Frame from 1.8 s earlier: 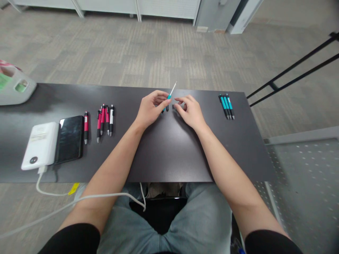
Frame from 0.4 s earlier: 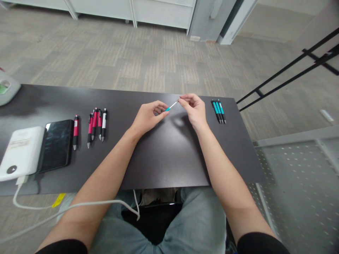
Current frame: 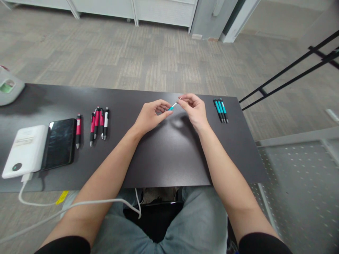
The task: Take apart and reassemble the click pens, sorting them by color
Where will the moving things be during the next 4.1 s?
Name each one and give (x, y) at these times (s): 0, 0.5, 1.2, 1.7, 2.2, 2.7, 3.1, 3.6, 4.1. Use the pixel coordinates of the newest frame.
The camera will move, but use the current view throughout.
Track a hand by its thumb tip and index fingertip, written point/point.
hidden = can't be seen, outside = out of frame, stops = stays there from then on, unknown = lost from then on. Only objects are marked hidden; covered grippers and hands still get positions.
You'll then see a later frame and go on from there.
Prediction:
teal click pen: (171, 109) (166, 102) (155, 95) (160, 100) (166, 107) stops
black pen grip section: hidden hidden (165, 109) (179, 95) (187, 94) (187, 94) (179, 100) (175, 104) (174, 105)
small pen spring: (178, 102) (173, 88) (158, 81) (165, 89) (177, 98) (177, 100) hidden hidden hidden
left hand: (172, 113)/(171, 110) (167, 106)/(167, 100) (156, 98)/(155, 93) (161, 104)/(160, 99) (167, 111)/(168, 107) (168, 111)/(168, 108) stops
right hand: (173, 99)/(180, 99) (169, 104)/(171, 104) (166, 112)/(167, 114) (179, 96)/(184, 99) (189, 91)/(190, 90) (189, 92)/(189, 91) (180, 99)/(182, 97) (175, 104)/(180, 102) (173, 105)/(179, 105)

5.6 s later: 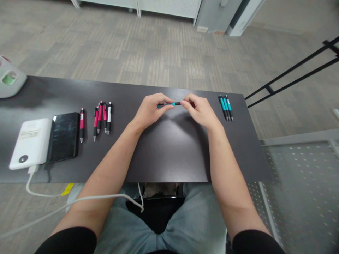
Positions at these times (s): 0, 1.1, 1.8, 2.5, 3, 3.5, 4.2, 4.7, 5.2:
teal click pen: (172, 104) (171, 103) (153, 89) (160, 97) (163, 99) (166, 100) (169, 101) stops
black pen grip section: (178, 104) (177, 103) (161, 86) (168, 97) (171, 99) (173, 100) stops
silver pen tip cone: hidden hidden (162, 104) (180, 96) (177, 98) (179, 100) hidden hidden hidden
left hand: (173, 107)/(173, 106) (171, 104)/(172, 106) (152, 92)/(156, 91) (161, 99)/(162, 98) (163, 101)/(166, 100) (164, 103)/(167, 102) (166, 103)/(168, 102) (166, 102)/(168, 106) (166, 105)/(168, 107)
right hand: (175, 103)/(185, 107) (175, 100)/(186, 109) (164, 105)/(164, 102) (176, 92)/(183, 96) (173, 98)/(178, 99) (173, 93)/(180, 105) (176, 92)/(184, 105) (177, 91)/(185, 104) (174, 92)/(184, 104)

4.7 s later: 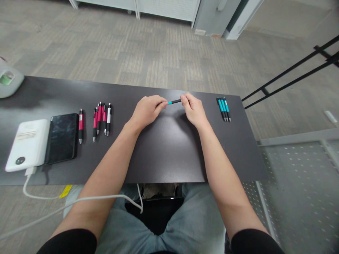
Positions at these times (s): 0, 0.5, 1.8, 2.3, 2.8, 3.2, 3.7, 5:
teal click pen: (169, 102) (169, 104) (161, 92) (164, 94) (178, 94) (180, 96) (220, 105) (226, 108)
black pen grip section: (176, 101) (175, 102) (154, 82) (159, 84) (164, 97) hidden hidden hidden
silver pen tip cone: hidden hidden (148, 75) (152, 87) (157, 99) hidden hidden hidden
left hand: (166, 103)/(167, 107) (165, 106)/(168, 108) (164, 87)/(160, 89) (169, 89)/(164, 93) (177, 98)/(167, 99) (181, 109)/(171, 108) (171, 108)/(168, 108) (164, 125)/(164, 130)
right hand: (177, 92)/(184, 105) (174, 94)/(183, 105) (165, 111)/(169, 103) (165, 112)/(169, 104) (182, 87)/(182, 91) (167, 100)/(170, 98) (216, 110)/(216, 109) unknown

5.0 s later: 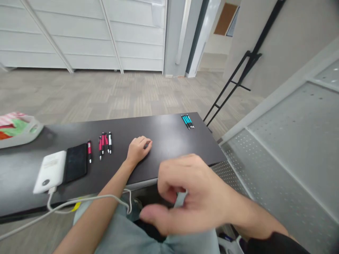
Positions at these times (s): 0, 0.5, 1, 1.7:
left hand: (149, 140)/(150, 145) (135, 159)/(137, 160) (135, 157)/(138, 157) (115, 139)/(107, 137)

